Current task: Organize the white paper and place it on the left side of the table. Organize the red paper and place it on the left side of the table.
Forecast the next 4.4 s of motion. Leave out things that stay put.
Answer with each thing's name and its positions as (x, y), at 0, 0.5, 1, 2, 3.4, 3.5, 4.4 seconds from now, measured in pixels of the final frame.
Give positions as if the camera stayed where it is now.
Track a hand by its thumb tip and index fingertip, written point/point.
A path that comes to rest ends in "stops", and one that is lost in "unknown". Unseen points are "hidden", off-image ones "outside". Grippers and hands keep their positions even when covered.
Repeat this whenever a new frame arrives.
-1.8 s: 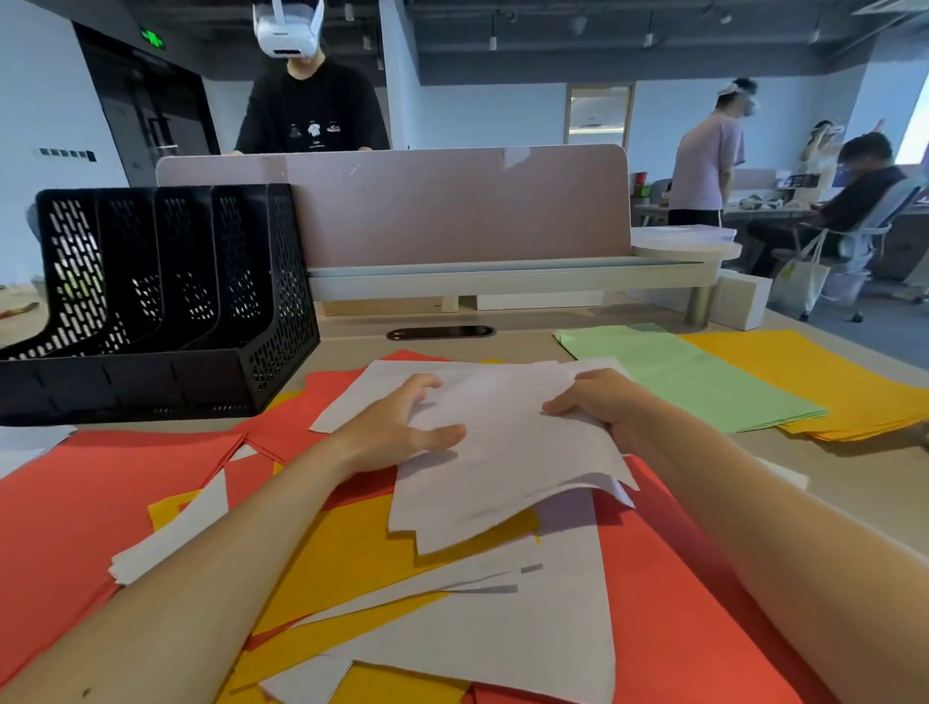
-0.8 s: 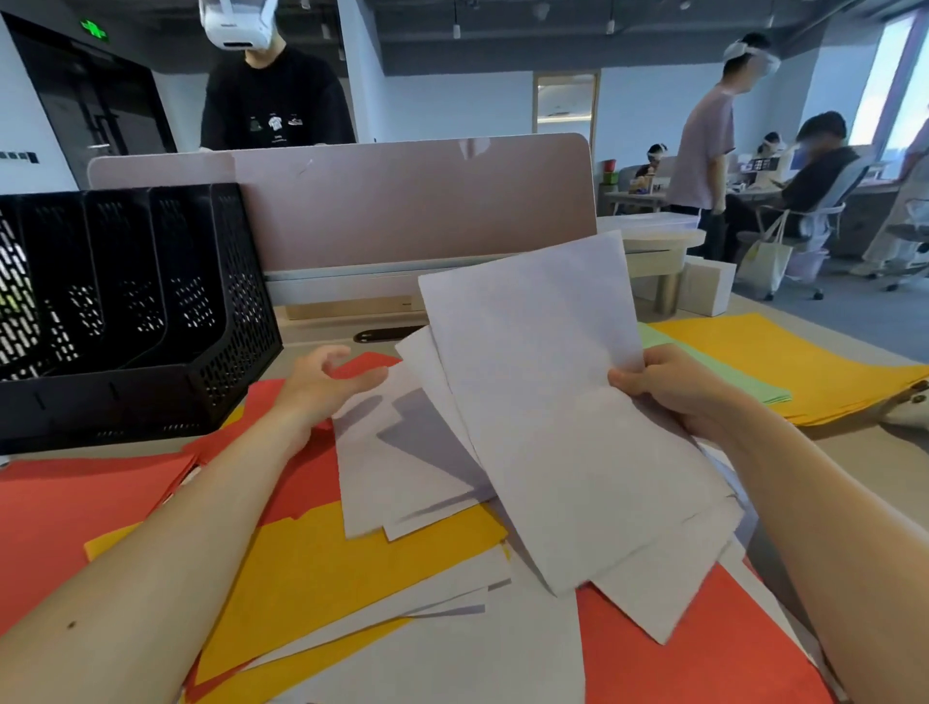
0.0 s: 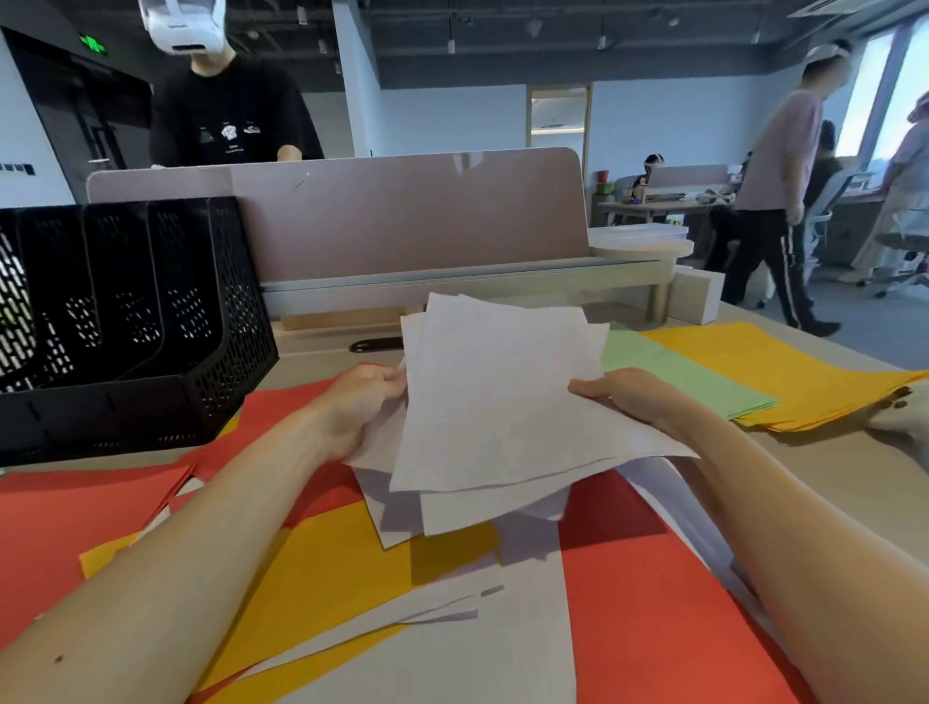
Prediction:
stack of white paper: (508, 406) (560, 403) (526, 438) (401, 275) outside outside outside
left hand: (414, 375)/(426, 399) (419, 413)/(396, 416) (471, 424)/(470, 408) (369, 303)/(357, 280) outside outside (333, 497)/(346, 422)
right hand: (568, 385)/(576, 405) (619, 376)/(634, 402) (590, 406)/(595, 415) (483, 255)/(483, 247) outside outside (420, 389)/(428, 397)

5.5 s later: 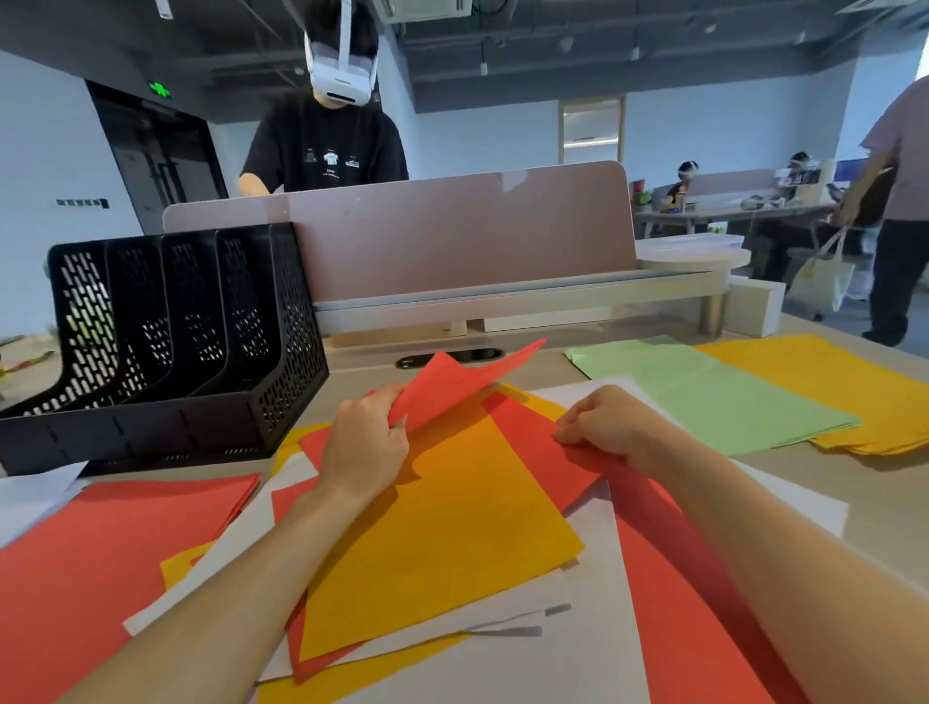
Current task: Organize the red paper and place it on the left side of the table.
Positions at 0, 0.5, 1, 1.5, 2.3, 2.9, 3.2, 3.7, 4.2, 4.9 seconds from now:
stack of red paper: (464, 389) (482, 408) (461, 405) (472, 431) (541, 449) (521, 483) (512, 474) (512, 472) (502, 458) (463, 466)
left hand: (402, 401)/(414, 397) (441, 399)/(444, 438) (362, 358)/(376, 362) (385, 477)/(448, 457) (354, 493)/(330, 455) (257, 350)/(255, 353) (420, 387)/(428, 375) (490, 447)/(490, 460) (444, 442)/(441, 423) (417, 468)/(417, 448)
right hand: (562, 440)/(559, 439) (541, 370)/(535, 412) (542, 428)/(542, 419) (528, 384)/(525, 401) (610, 424)/(601, 417) (580, 454)/(564, 443) (569, 444)/(563, 434) (558, 448)/(551, 427) (532, 416)/(522, 393) (662, 482)/(726, 480)

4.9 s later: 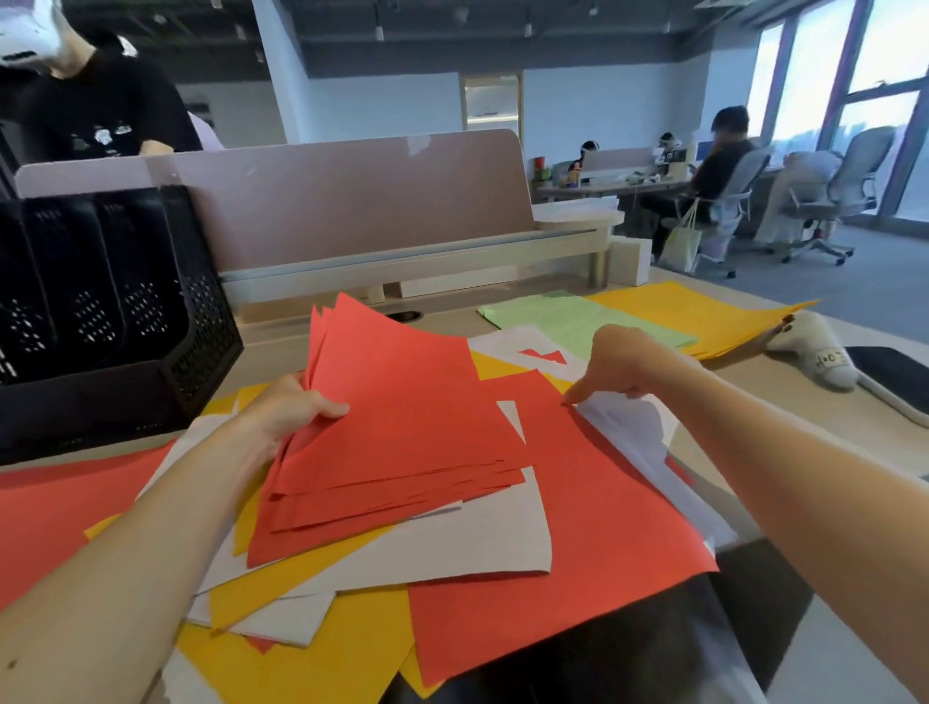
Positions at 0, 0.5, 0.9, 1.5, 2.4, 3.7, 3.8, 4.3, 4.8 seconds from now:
stack of red paper: (392, 421) (396, 425) (388, 424) (371, 433) (415, 433) (441, 413) (438, 407) (413, 412) (419, 419)
left hand: (348, 413)/(347, 394) (353, 414)/(352, 392) (356, 409)/(348, 380) (354, 394)/(367, 375) (356, 420)/(361, 385) (374, 418)/(378, 382) (375, 413)/(376, 375) (348, 403)/(356, 371) (359, 406)/(319, 362)
right hand: (559, 395)/(604, 385) (543, 425)/(580, 406) (564, 293)/(563, 284) (374, 339)/(377, 327) (550, 354)/(563, 354) (564, 216)/(557, 240) (556, 180)/(545, 201) (480, 266)/(479, 293) (492, 360)/(490, 357)

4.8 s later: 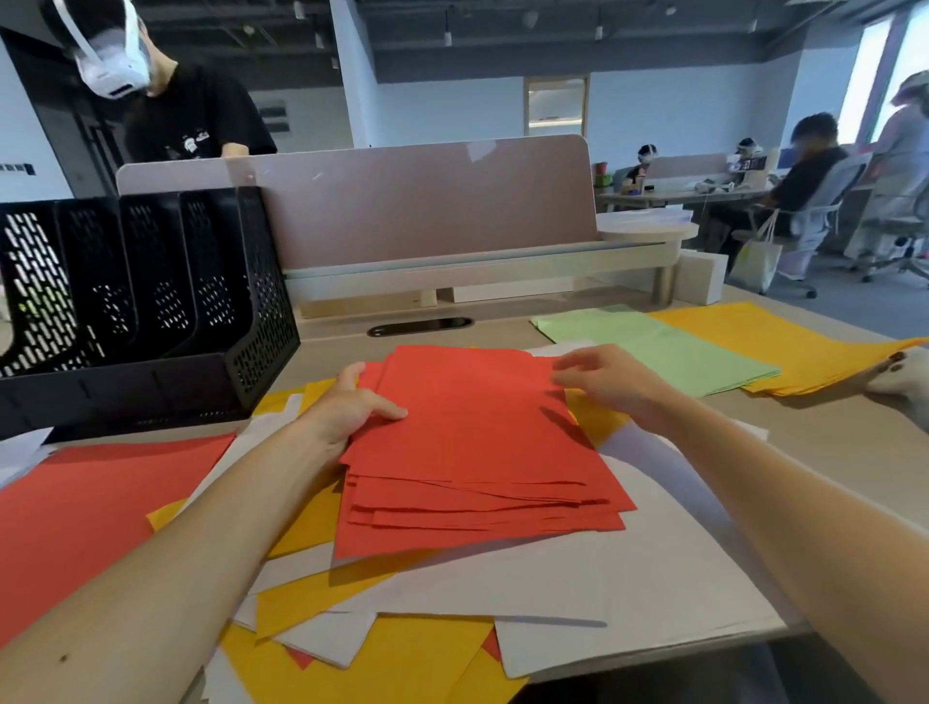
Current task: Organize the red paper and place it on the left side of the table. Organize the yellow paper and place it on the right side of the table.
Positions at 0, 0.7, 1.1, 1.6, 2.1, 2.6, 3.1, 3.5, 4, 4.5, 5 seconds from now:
stack of red paper: (472, 443) (463, 354) (383, 249) (333, 298) (45, 501) outside (61, 533) stops
stack of yellow paper: (376, 472) (376, 472) (376, 472) (376, 472) (376, 472) (376, 472) (376, 472) (376, 472) (490, 437) (486, 459) (479, 449)
left hand: (406, 414)/(371, 365) (394, 346)/(378, 306) (323, 255)/(298, 223) (268, 287)/(259, 273) outside outside (193, 449)/(164, 455) (359, 453)/(329, 408) (386, 419)/(352, 386) (376, 369)/(344, 372) (317, 387)/(271, 358)
right hand: (547, 377)/(544, 374) (522, 327)/(529, 327) (447, 231)/(448, 212) (396, 254)/(390, 246) (212, 427)/(216, 429) (120, 486)/(158, 499) (288, 397)/(312, 409) (458, 383)/(469, 378) (530, 391)/(564, 339) (524, 405)/(540, 407) (516, 397)/(521, 403)

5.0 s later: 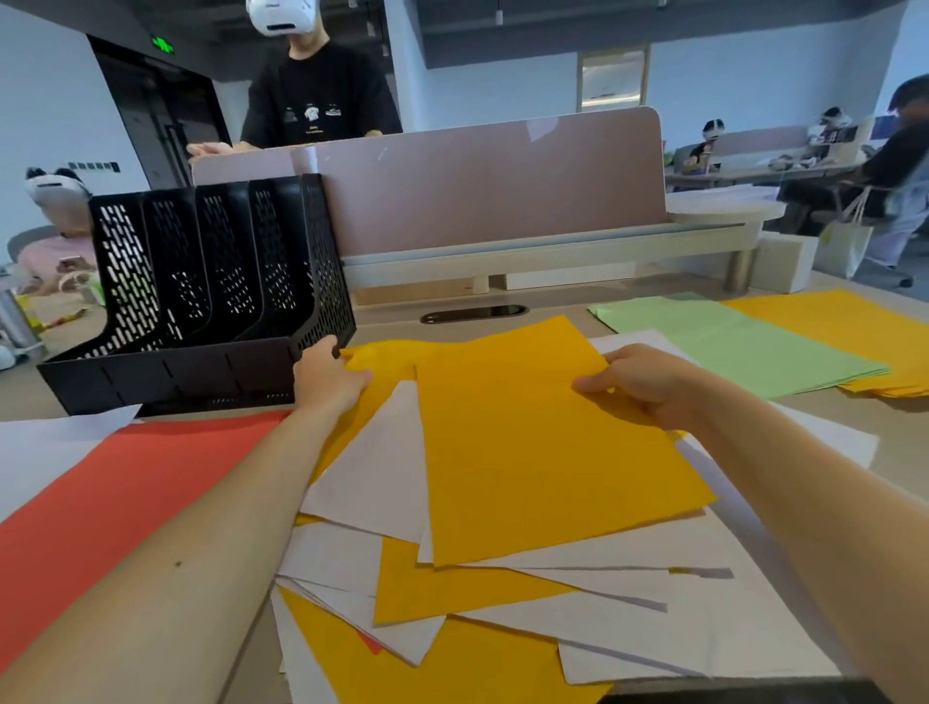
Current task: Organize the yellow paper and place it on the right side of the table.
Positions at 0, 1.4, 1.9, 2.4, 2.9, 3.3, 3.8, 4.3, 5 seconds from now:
stack of yellow paper: (544, 443) (528, 398) (498, 398) (491, 426) (499, 421) (499, 413) (514, 389) (527, 426) (517, 388)
left hand: (374, 372)/(331, 343) (459, 343)/(398, 328) (443, 356)/(425, 361) (447, 403)/(425, 388) (441, 381)/(441, 376) (464, 377)/(452, 377) (446, 374)/(449, 356) (437, 526)/(435, 467) (394, 461)/(373, 473)
right hand: (578, 389)/(583, 395) (594, 356)/(587, 350) (575, 373)/(567, 378) (626, 398)/(671, 393) (595, 283)/(591, 300) (442, 425)/(463, 428) (572, 353)/(569, 367) (561, 394)/(578, 391) (553, 395)/(568, 394)

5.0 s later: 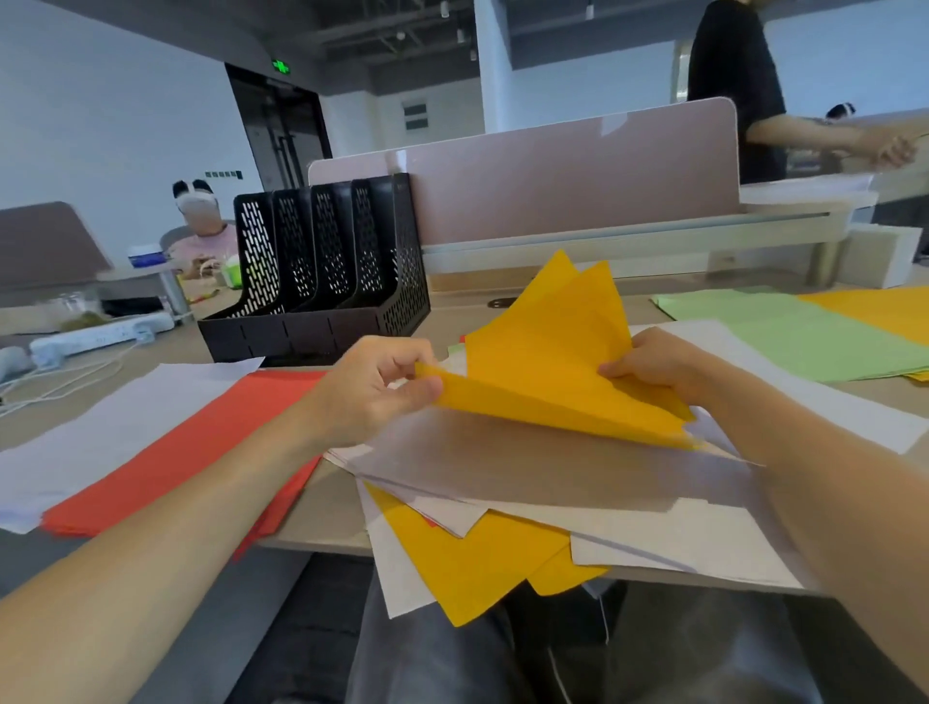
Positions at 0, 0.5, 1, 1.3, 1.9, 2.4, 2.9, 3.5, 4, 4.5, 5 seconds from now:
stack of yellow paper: (559, 345) (569, 354) (580, 363) (578, 400) (562, 413) (558, 395) (551, 393) (564, 385) (602, 313) (643, 234) (670, 234)

